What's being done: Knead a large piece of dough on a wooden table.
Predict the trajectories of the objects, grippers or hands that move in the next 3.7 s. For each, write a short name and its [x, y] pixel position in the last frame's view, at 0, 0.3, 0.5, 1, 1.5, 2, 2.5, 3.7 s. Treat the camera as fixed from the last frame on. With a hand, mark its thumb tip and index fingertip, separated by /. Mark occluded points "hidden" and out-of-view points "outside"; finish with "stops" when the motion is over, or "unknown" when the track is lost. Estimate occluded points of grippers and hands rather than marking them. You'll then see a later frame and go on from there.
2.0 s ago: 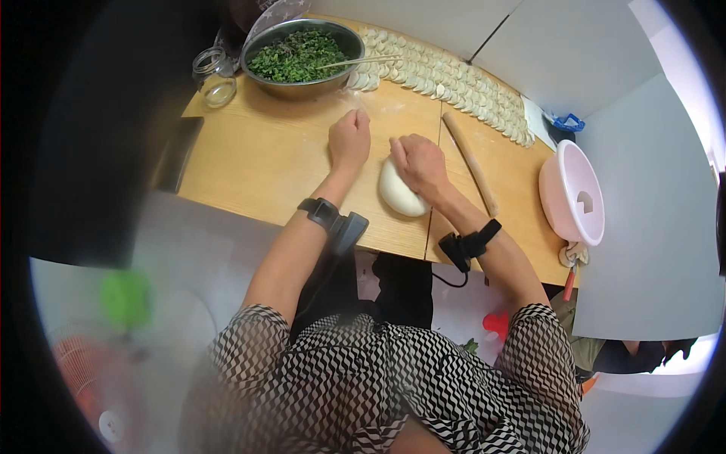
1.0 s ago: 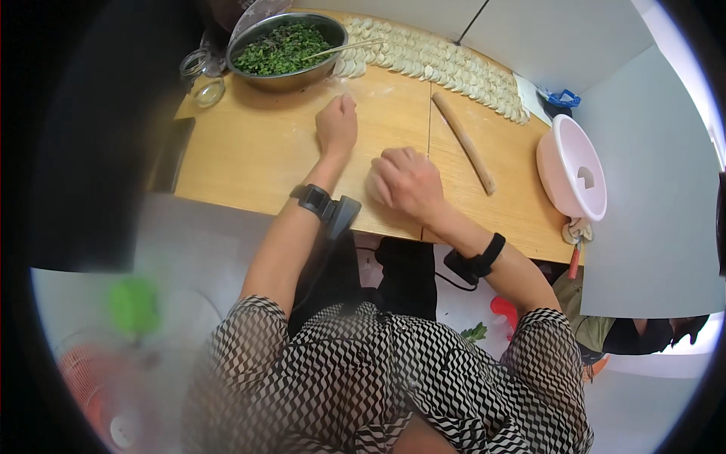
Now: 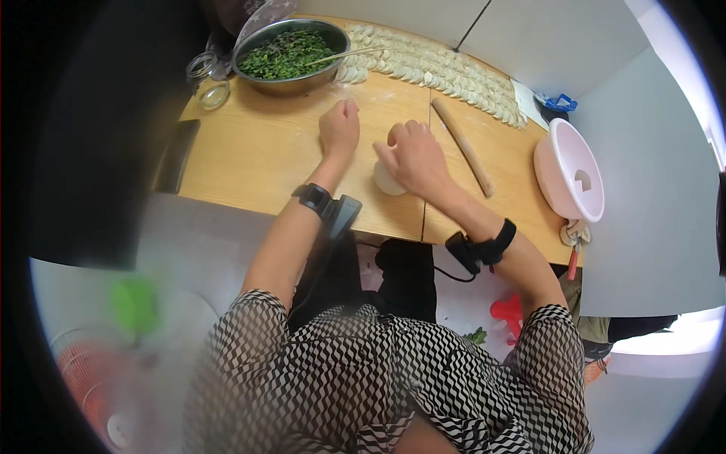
large white dough ball: [400, 171] [407, 180] [399, 162] [399, 140] [401, 180] [397, 155] [397, 145] [397, 139]
right hand: [380, 146]/[393, 143] [382, 174]/[393, 163] [382, 137]/[393, 143] [384, 96]/[393, 96] [387, 188]/[399, 169] [379, 127]/[391, 133] [371, 118]/[380, 116] [392, 93]/[394, 94]

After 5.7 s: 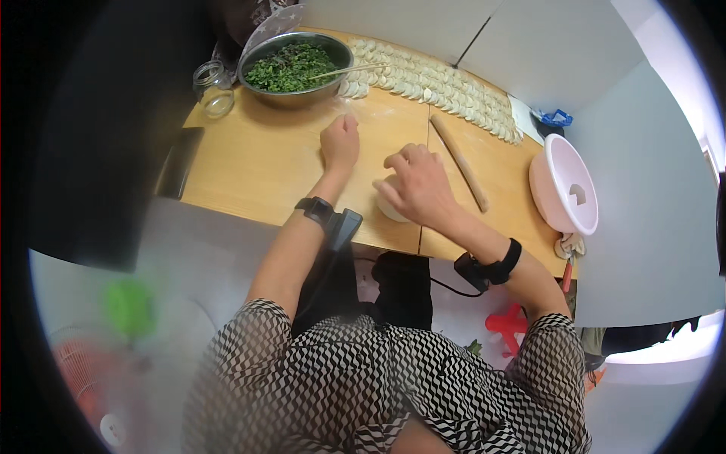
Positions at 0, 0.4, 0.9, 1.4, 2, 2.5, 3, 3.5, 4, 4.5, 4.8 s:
large white dough ball: [403, 199] [401, 183] [401, 159] [419, 201] [404, 162] [399, 170] [401, 181] [407, 151] [401, 172] [391, 166] [403, 149]
right hand: [384, 181]/[392, 165] [385, 153]/[393, 157] [386, 113]/[394, 113] [385, 203]/[388, 184] [389, 118]/[390, 109] [382, 145]/[384, 141] [382, 173]/[388, 158] [400, 108]/[401, 101] [366, 172]/[370, 151] [376, 166]/[382, 146] [395, 114]/[403, 110]

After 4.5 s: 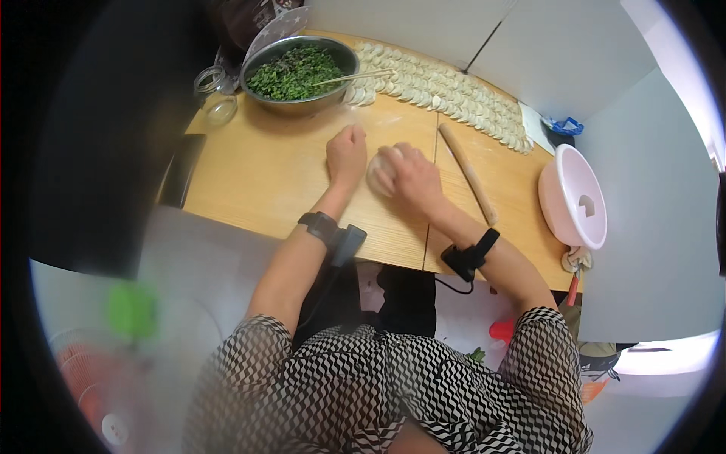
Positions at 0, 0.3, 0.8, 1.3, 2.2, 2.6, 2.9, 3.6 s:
large white dough ball: [396, 174] [409, 156] [407, 154] [420, 201] [410, 173] [404, 208] [400, 205] [406, 175]
right hand: [380, 174]/[387, 154] [400, 120]/[409, 116] [420, 154]/[434, 156] [410, 169]/[410, 163] [392, 129]/[402, 132] [388, 183]/[403, 181] [381, 189]/[393, 188] [389, 139]/[398, 146]

